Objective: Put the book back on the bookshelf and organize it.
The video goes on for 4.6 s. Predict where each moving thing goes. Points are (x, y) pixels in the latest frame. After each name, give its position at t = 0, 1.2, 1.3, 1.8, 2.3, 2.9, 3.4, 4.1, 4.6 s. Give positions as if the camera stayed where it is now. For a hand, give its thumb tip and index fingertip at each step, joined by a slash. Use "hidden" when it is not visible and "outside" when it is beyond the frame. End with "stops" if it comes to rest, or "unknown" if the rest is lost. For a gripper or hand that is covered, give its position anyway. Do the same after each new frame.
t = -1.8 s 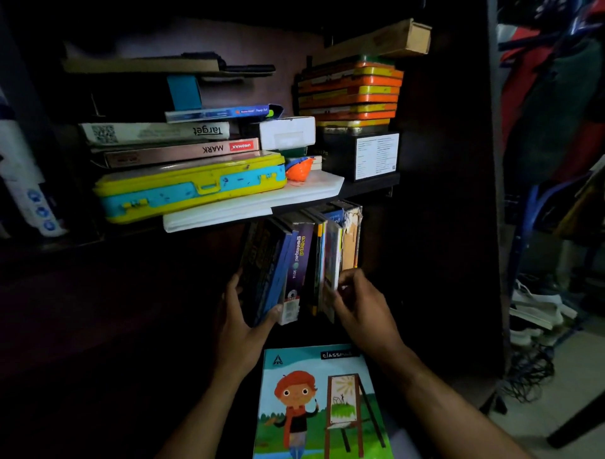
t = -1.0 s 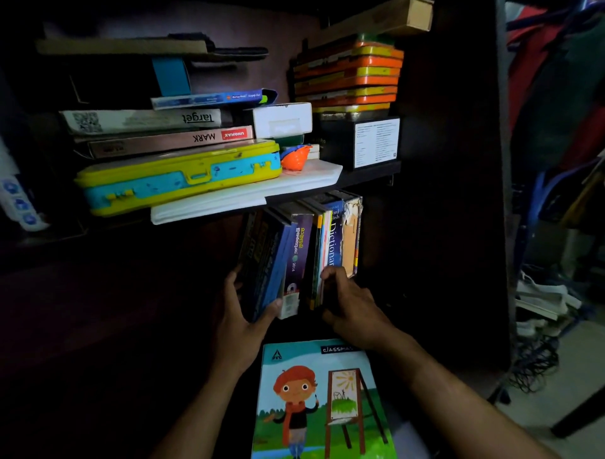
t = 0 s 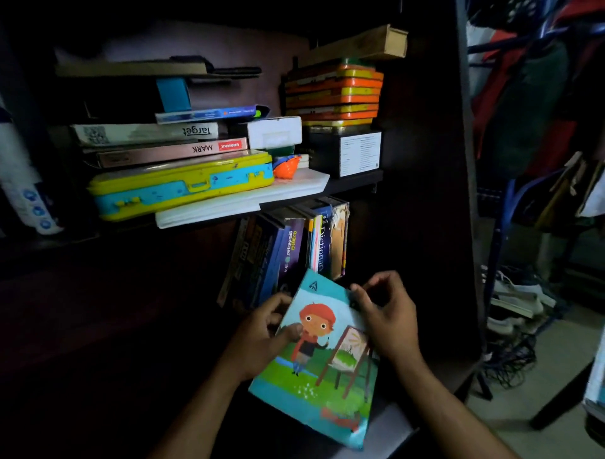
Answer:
teal cartoon painter notebook: (321, 358) (330, 273) (325, 265) (317, 252) (312, 251) (317, 246) (371, 270) hidden hidden
blue paperback books: (265, 260) (257, 264) (257, 267) (258, 265) (260, 265) (263, 265) (289, 295) stops
left hand: (305, 324)/(300, 307) (268, 290)/(243, 257) (264, 288)/(244, 258) (261, 288)/(232, 274) (271, 300)/(235, 275) (272, 300)/(241, 273) outside outside unknown
right hand: (353, 286)/(369, 288) (338, 299)/(336, 268) (329, 288)/(327, 257) (318, 266)/(325, 236) (310, 278)/(320, 234) (301, 290)/(320, 249) outside outside unknown

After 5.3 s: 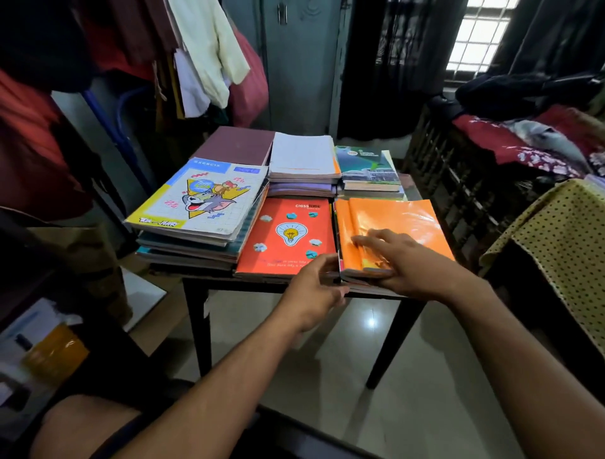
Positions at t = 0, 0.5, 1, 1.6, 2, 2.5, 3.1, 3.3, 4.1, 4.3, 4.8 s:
Tom and Jerry notebook: (202, 199) (202, 199) (209, 194) (317, 225) (316, 226) (316, 226) (316, 226) (316, 226) hidden hidden hidden
purple notebook with yellow back: hidden hidden hidden (209, 194) (215, 195) (221, 194) (181, 201) (38, 231) outside outside outside
left hand: (345, 291)/(345, 257) (191, 229)/(167, 212) (201, 223)/(187, 221) (293, 255)/(290, 272) (196, 211)/(178, 197) (199, 207)/(170, 209) (154, 217)/(157, 230) (1, 268)/(4, 267) outside outside outside
right hand: (370, 281)/(353, 237) (248, 237)/(262, 210) (235, 219)/(237, 211) (333, 233)/(352, 221) (255, 208)/(268, 196) (233, 195)/(256, 192) (218, 173)/(218, 187) (129, 226)/(92, 216) outside outside outside

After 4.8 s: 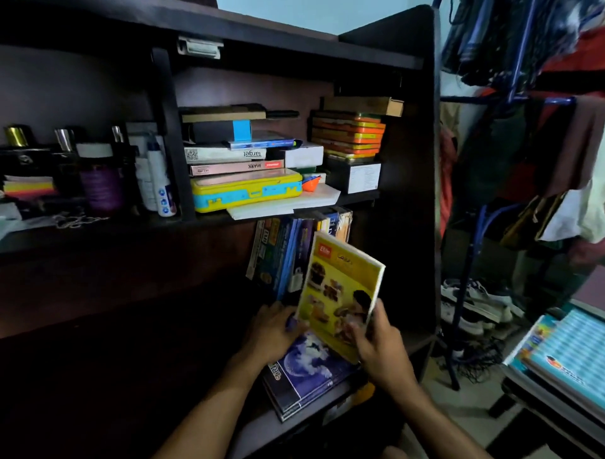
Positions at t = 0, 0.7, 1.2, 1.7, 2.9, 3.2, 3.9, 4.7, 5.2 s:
purple notebook with yellow back: (340, 295) (329, 273) (339, 268) (322, 270) (295, 247) (289, 247) (302, 252) (305, 248) (304, 246)
purple notebook with yellow back: (304, 371) (304, 371) (304, 371) (304, 371) (304, 371) (304, 371) (304, 371) (304, 371) (324, 357)
blue paperback books: (283, 256) (281, 252) (283, 250) (274, 248) (245, 257) (262, 252) (269, 247) (277, 245) (278, 248)
thick purple book: (302, 254) (302, 254) (302, 247) (291, 248) (282, 253) (278, 254) (280, 251) (291, 249) (290, 248)
left hand: (309, 321)/(299, 312) (285, 289)/(263, 253) (299, 294)/(306, 276) (292, 287)/(293, 268) (252, 265)/(244, 287) (281, 277)/(256, 243) (278, 270)/(259, 241) (280, 280)/(274, 267) (307, 329)/(309, 306)
right hand: (349, 321)/(354, 301) (334, 304)/(344, 287) (349, 297)/(353, 287) (334, 297)/(343, 279) (293, 275)/(296, 262) (294, 278)/(289, 264) (303, 272)/(299, 265) (306, 272)/(307, 271) (318, 288)/(315, 281)

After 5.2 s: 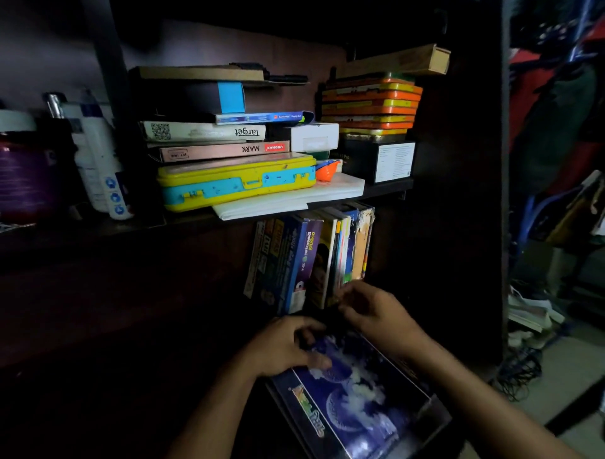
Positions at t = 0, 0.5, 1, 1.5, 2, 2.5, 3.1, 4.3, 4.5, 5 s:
purple notebook with yellow back: (352, 397) (317, 362) (361, 296) (348, 292) (336, 293) (347, 301) (332, 264) (322, 258) stops
purple notebook with yellow back: hidden (331, 407) (331, 407) (331, 407) (331, 407) (331, 407) (331, 407) (343, 437) (344, 451) (373, 330)
left hand: (330, 364)/(328, 330) (283, 289)/(307, 296) (289, 297)/(269, 272) (291, 303)/(266, 269) (293, 303)/(266, 269) (290, 303)/(262, 269) (290, 300)/(266, 266) (320, 329)/(311, 331) (314, 321)/(311, 326) (302, 302)/(320, 299)
right hand: (341, 308)/(337, 299) (363, 364)/(338, 320) (366, 314)/(364, 323) (353, 306)/(351, 314) (339, 305)/(335, 309) (353, 303)/(356, 304) (315, 281)/(335, 271) outside/(365, 382) outside/(362, 394) (382, 341)/(386, 331)

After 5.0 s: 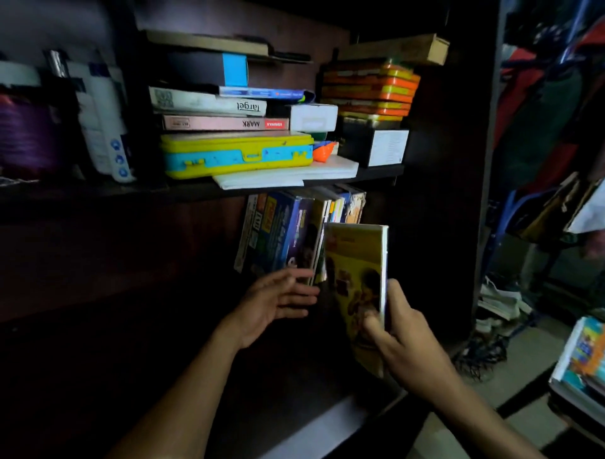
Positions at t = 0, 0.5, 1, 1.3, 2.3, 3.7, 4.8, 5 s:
purple notebook with yellow back: (357, 292) (340, 280) (334, 283) (316, 254) (313, 230) (394, 256) (394, 256) hidden
small orange notebook: hidden hidden hidden hidden hidden hidden outside (590, 392)
left hand: (292, 276)/(309, 275) (281, 274)/(255, 243) (282, 277)/(263, 244) (282, 275)/(260, 242) (279, 277)/(258, 237) outside outside (550, 376)/(543, 368)
right hand: (364, 312)/(368, 303) (364, 270)/(365, 264) (354, 266)/(355, 252) (336, 255)/(337, 244) (300, 273)/(305, 259) outside outside outside

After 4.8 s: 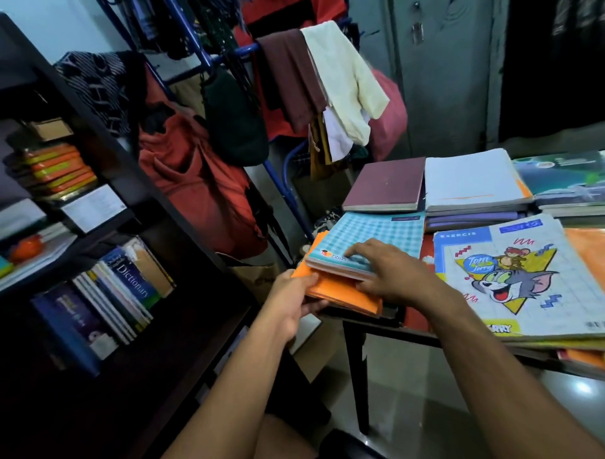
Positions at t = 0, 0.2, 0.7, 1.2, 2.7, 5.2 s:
blue checked notebook: (371, 242) (373, 246) (381, 250) stops
small orange notebook: (338, 284) (286, 305) (177, 332) (105, 401) (147, 269) (145, 297)
orange notebooks with sticker: hidden hidden hidden (141, 446) (161, 383) (161, 383)
blue paperback books: (64, 333) (64, 333) (64, 333) (64, 333) (54, 334) (26, 333)
thick purple book: (87, 320) (87, 320) (87, 320) (87, 320) (78, 320) (45, 320)
left hand: (318, 277)/(318, 275) (257, 313)/(257, 309) (144, 372)/(139, 355) (68, 404)/(40, 397) (89, 348)/(24, 340) (72, 335)/(61, 315)
right hand: (354, 283)/(344, 254) (340, 297)/(339, 270) (189, 325)/(204, 305) (123, 375)/(134, 360) (162, 273)/(160, 272) (155, 315)/(151, 294)

